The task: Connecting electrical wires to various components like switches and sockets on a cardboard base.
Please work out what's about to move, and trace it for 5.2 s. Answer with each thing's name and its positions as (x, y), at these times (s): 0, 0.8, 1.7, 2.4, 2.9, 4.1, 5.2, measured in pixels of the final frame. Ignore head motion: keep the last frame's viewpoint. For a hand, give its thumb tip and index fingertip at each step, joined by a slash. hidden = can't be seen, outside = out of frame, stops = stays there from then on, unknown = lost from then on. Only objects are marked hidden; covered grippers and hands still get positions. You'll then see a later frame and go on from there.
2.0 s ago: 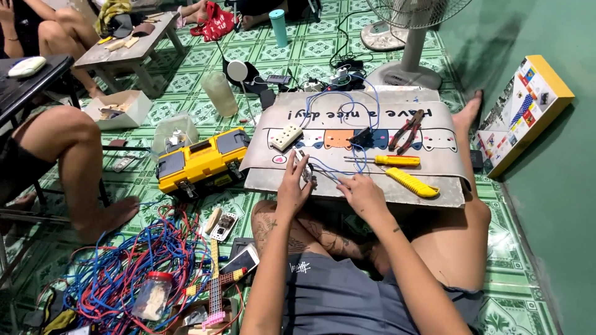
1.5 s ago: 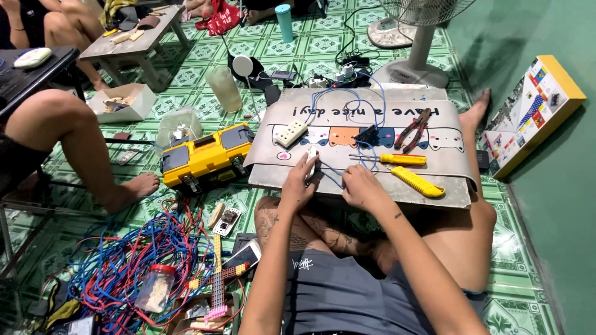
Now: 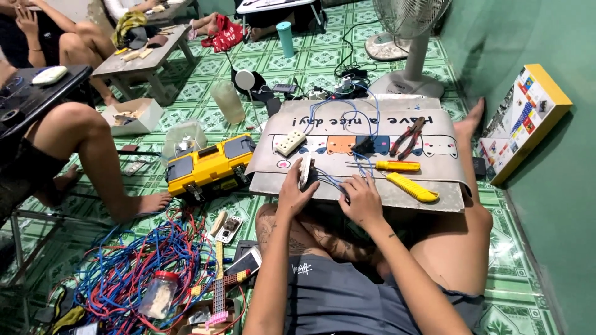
thin blue connecting wires: (335, 182) (350, 189) (350, 189) (350, 189) (350, 189) (350, 189) (354, 169)
left hand: (321, 183)/(302, 157) (319, 176)/(297, 156) (376, 239)/(384, 241) (371, 236)/(373, 229) (375, 232)/(373, 232) (378, 232)/(377, 234) (368, 186)/(369, 169)
right hand: (341, 196)/(339, 185) (364, 215)/(354, 210) (372, 255)/(369, 257) (373, 234)/(367, 220) (376, 233)/(367, 221) (377, 233)/(367, 224) (383, 232)/(377, 221)

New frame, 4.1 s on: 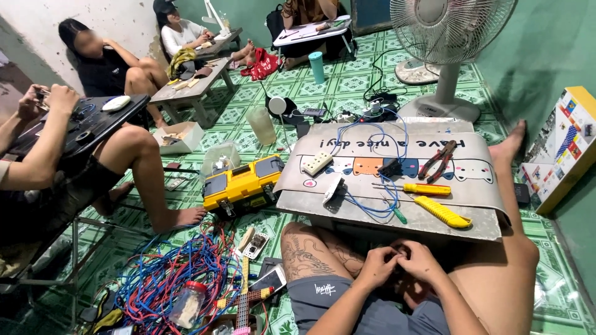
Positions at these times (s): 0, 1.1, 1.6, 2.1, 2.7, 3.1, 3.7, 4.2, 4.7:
thin blue connecting wires: (372, 208) (377, 190) (378, 188) (378, 191) (374, 188) stops
left hand: (400, 255)/(401, 257) (391, 208)/(392, 191) (384, 207)/(386, 185) (385, 205)/(386, 185) (375, 202)/(384, 190) (379, 206)/(383, 188) (376, 202)/(378, 200) (379, 201)/(377, 201) (369, 185)/(368, 186)
right hand: (400, 257)/(390, 247) (407, 256)/(401, 244) (405, 244)/(393, 242) (389, 223)/(391, 210) (407, 214)/(403, 208) (402, 213)/(401, 208) stops

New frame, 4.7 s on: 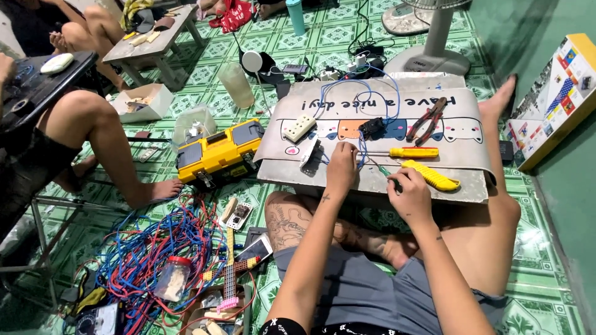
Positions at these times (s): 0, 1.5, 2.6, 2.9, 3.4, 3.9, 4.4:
white socket plate with blue wires: (312, 156) (313, 163) (334, 161) (328, 161) (326, 162) (326, 167) (331, 164)
left hand: (356, 151)/(355, 152) (300, 153)/(304, 152) (335, 169)/(326, 159) (331, 175)/(318, 163) (326, 181)/(317, 160) (323, 183)/(318, 160) (345, 181)/(328, 158)

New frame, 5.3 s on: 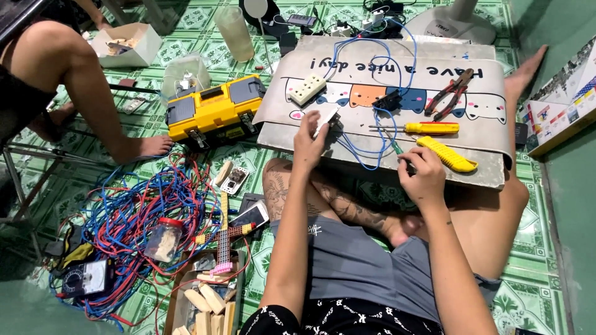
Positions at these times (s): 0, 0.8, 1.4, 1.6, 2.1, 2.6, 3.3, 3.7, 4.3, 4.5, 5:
white socket plate with blue wires: (326, 120) (330, 132) (330, 132) (330, 132) (330, 132) (330, 132) (338, 126) (330, 122) (338, 145) (340, 147) (345, 151)
white switch and socket plate: (235, 180) (237, 177) (246, 177) (244, 171) (316, 167) (381, 188) (395, 178) (406, 178) (401, 184) stops
small green screwdriver: (396, 147) (395, 147) (397, 147) (399, 148) (414, 148) stops
left hand: (327, 126)/(319, 113) (253, 186)/(231, 179) (254, 181)/(237, 176) (254, 177)/(238, 166) (315, 176)/(298, 156) (377, 208)/(359, 167) (349, 126)/(340, 112) (335, 123)/(334, 113) (328, 140)/(341, 137) (329, 143)/(346, 137) (332, 147)/(350, 141)
right hand: (402, 160)/(400, 158) (402, 159)/(400, 159) (404, 160)/(402, 160) (404, 160)/(402, 160) (394, 173)/(392, 167) (378, 213)/(392, 162) (388, 198)/(411, 155) (422, 193)/(404, 157) (425, 178)/(399, 159) stops

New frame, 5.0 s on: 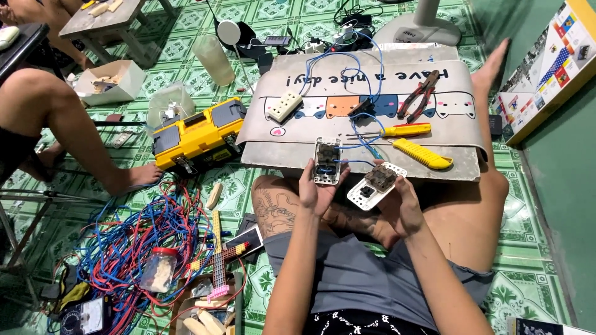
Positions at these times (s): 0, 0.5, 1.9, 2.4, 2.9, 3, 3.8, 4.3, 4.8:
white socket plate with blue wires: (327, 161) (310, 156) (318, 168) (321, 174) (330, 175) (331, 176) (334, 177) (336, 180) (339, 178)
white switch and socket plate: (376, 186) (376, 175) (355, 155) stops
small green screwdriver: (374, 152) (374, 152) (374, 152) (385, 164) (384, 175) (374, 180) (358, 182) (365, 182) (368, 183)
left hand: (311, 159)/(328, 151) (297, 156)/(303, 144) (311, 166)/(312, 152) (319, 169)/(322, 157) (330, 166)/(335, 163) (328, 170)/(333, 168) (333, 170)/(338, 165) (338, 175)/(337, 160) (340, 175)/(337, 159)
right hand: (399, 176)/(376, 161) (378, 189)/(391, 157) (354, 171)/(378, 149) (385, 177)/(385, 168) (382, 179)/(383, 175) (372, 184)/(372, 180) (362, 184)/(359, 180) (366, 182)/(363, 178) (370, 180)/(365, 177)

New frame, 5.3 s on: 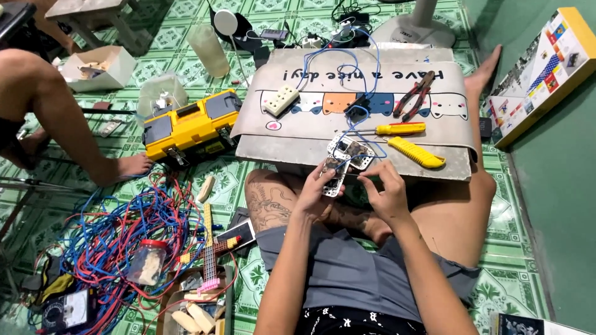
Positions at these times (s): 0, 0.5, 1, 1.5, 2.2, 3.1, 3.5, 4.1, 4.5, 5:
right hand: (360, 176)/(362, 176) (356, 169)/(359, 169) (360, 166)/(363, 167) (353, 170)/(356, 166) (358, 171)/(363, 158) (366, 168)/(368, 153) (365, 168)/(363, 155) (368, 168)/(362, 157) (365, 170)/(369, 160) (365, 171)/(368, 161)

